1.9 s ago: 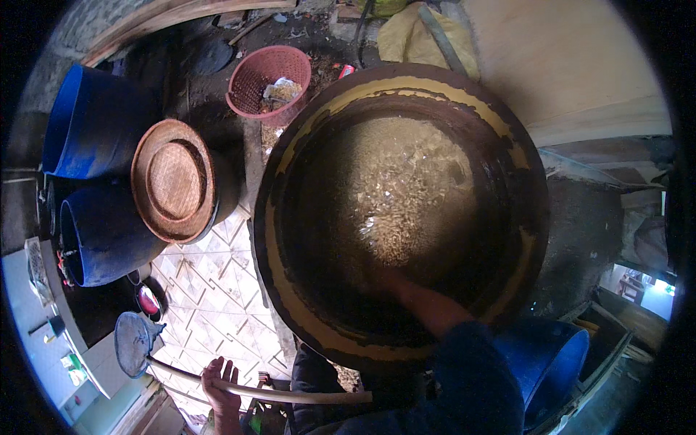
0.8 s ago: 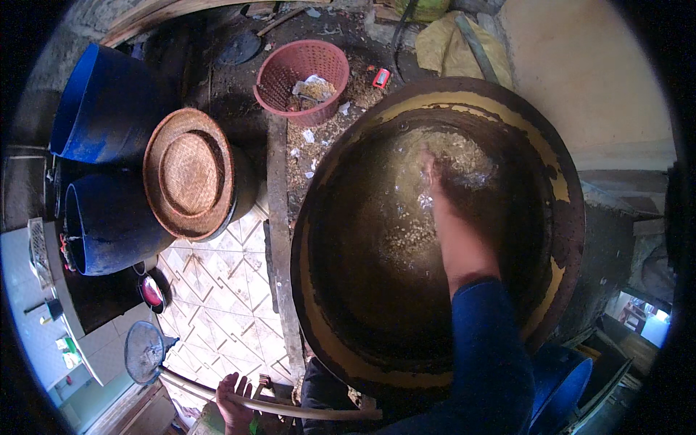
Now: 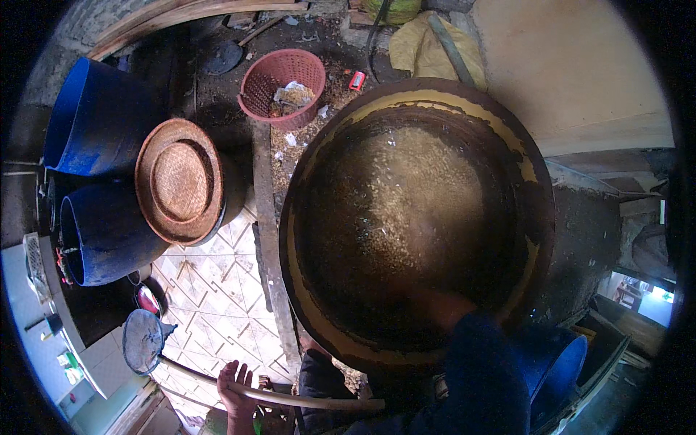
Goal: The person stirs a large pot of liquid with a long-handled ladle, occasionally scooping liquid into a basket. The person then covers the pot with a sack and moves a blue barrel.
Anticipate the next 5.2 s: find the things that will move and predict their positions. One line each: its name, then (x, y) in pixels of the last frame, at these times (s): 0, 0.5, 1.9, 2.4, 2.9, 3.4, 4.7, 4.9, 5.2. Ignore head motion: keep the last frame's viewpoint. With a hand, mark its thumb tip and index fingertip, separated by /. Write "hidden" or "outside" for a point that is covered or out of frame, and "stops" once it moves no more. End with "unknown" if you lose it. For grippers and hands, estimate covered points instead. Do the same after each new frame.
right hand: (381, 251)/(391, 235) (403, 225)/(415, 219) (382, 159)/(390, 149) (390, 205)/(396, 194) (425, 243)/(434, 240) (366, 226)/(375, 216) (392, 177)/(400, 166) (425, 176)/(435, 169) (442, 219)/(452, 215)

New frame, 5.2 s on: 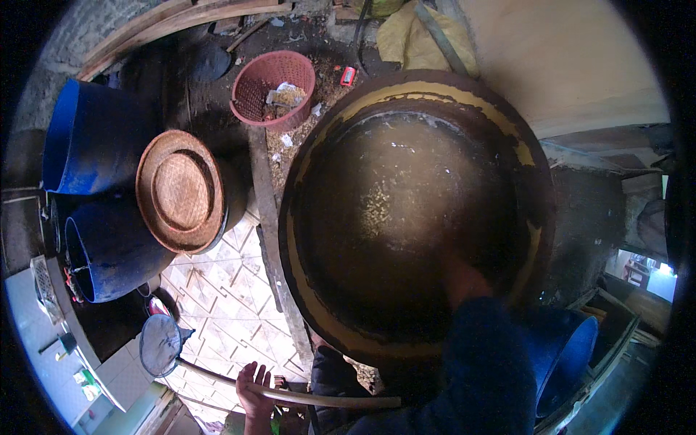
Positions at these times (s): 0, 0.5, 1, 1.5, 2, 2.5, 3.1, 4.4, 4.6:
long-handled blue mesh strainer ladle: (224, 380) (213, 391) (200, 386) (181, 367) (258, 389) (490, 342) (508, 365) (462, 255) (447, 278)
left hand: (239, 373)/(248, 365) (232, 384)/(242, 376) (220, 380)/(234, 369) (223, 375)/(239, 358) outside/(359, 400) unknown
right hand: (442, 208)/(453, 204) (375, 208)/(375, 209) (432, 222)/(441, 204) (355, 393)/(356, 362) (424, 434)/(425, 416) (509, 407)/(504, 406) (513, 410)/(505, 411) (479, 303)/(481, 295) (475, 318)/(476, 309)

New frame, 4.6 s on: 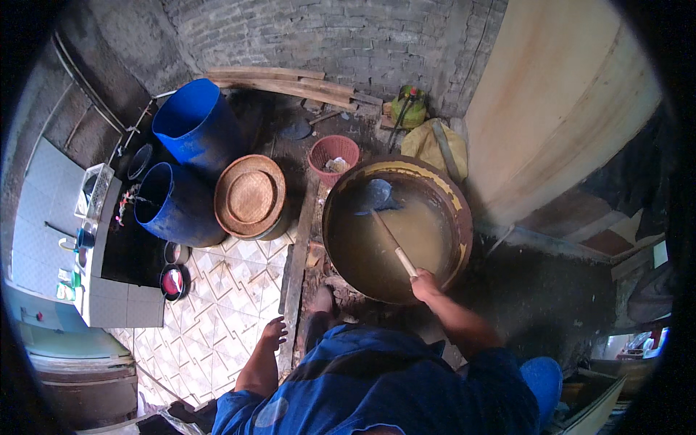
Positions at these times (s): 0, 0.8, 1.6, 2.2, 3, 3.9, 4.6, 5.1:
long-handled blue mesh strainer ladle: (397, 247) (495, 266) (423, 295) (396, 256) (429, 279) (445, 277) (400, 245) (445, 259)
left hand: (285, 324)/(283, 317) (296, 319)/(295, 313) (295, 322)/(296, 315) (291, 322)/(291, 317) (297, 319)/(298, 312) (298, 319)/(300, 314) (299, 324)/(299, 318) (299, 318)/(302, 312)
right hand: (414, 279)/(416, 277) (521, 280)/(523, 272) (459, 316)/(461, 314) (410, 281)/(408, 286) (439, 319)/(436, 321) (449, 298)/(447, 302) (415, 277)/(418, 275) (476, 288)/(477, 279)

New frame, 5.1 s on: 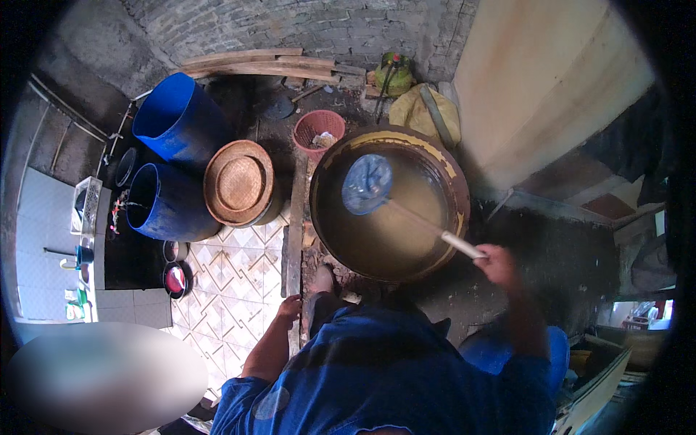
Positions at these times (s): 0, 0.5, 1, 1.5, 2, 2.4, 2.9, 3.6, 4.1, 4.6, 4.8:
long-handled blue mesh strainer ladle: (440, 233) (498, 238) (462, 270) (401, 265) (392, 229) (407, 233) (435, 279) (436, 239) (393, 221) (449, 221) (488, 217)
right hand: (476, 262)/(476, 252) (528, 252)/(526, 245) (498, 282)/(495, 272) (430, 288)/(430, 289) (405, 255)/(404, 254) (419, 264)/(419, 260) (449, 320)/(447, 318) (441, 261)/(441, 264) (408, 251)/(410, 247) (490, 252)/(490, 239) (519, 239)/(518, 228)

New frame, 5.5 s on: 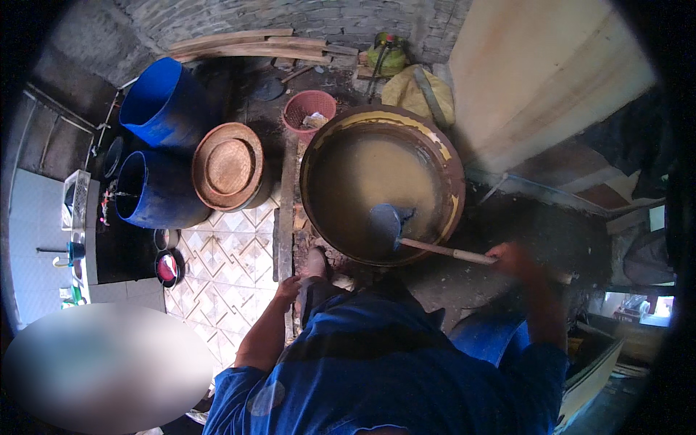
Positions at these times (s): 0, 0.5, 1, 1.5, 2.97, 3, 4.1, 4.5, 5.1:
long-handled blue mesh strainer ladle: (457, 253) (393, 250) (383, 211) (412, 236) (398, 207) (394, 205) (485, 229) (463, 255) (394, 251)
right hand: (493, 270)/(489, 257) (420, 277)/(421, 273) (394, 238)/(397, 234) (426, 281)/(426, 275) (405, 237)/(412, 231) (401, 237)/(409, 231) (517, 243)/(516, 234) (497, 272)/(494, 259) (421, 276)/(420, 272)

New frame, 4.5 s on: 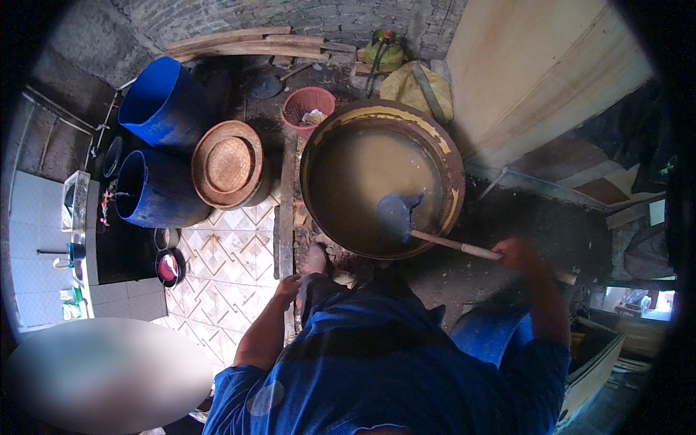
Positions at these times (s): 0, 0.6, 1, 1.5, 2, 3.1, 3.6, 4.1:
long-handled blue mesh strainer ladle: (464, 248) (395, 244) (380, 208) (399, 203) (424, 262) (409, 199) (403, 204) (490, 219)
right hand: (498, 265)/(495, 252) (422, 270)/(421, 265) (394, 235)/(397, 231) (410, 235)/(414, 230) (437, 305)/(437, 301) (411, 227)/(418, 224) (424, 240)/(427, 231) (519, 243)/(520, 231)

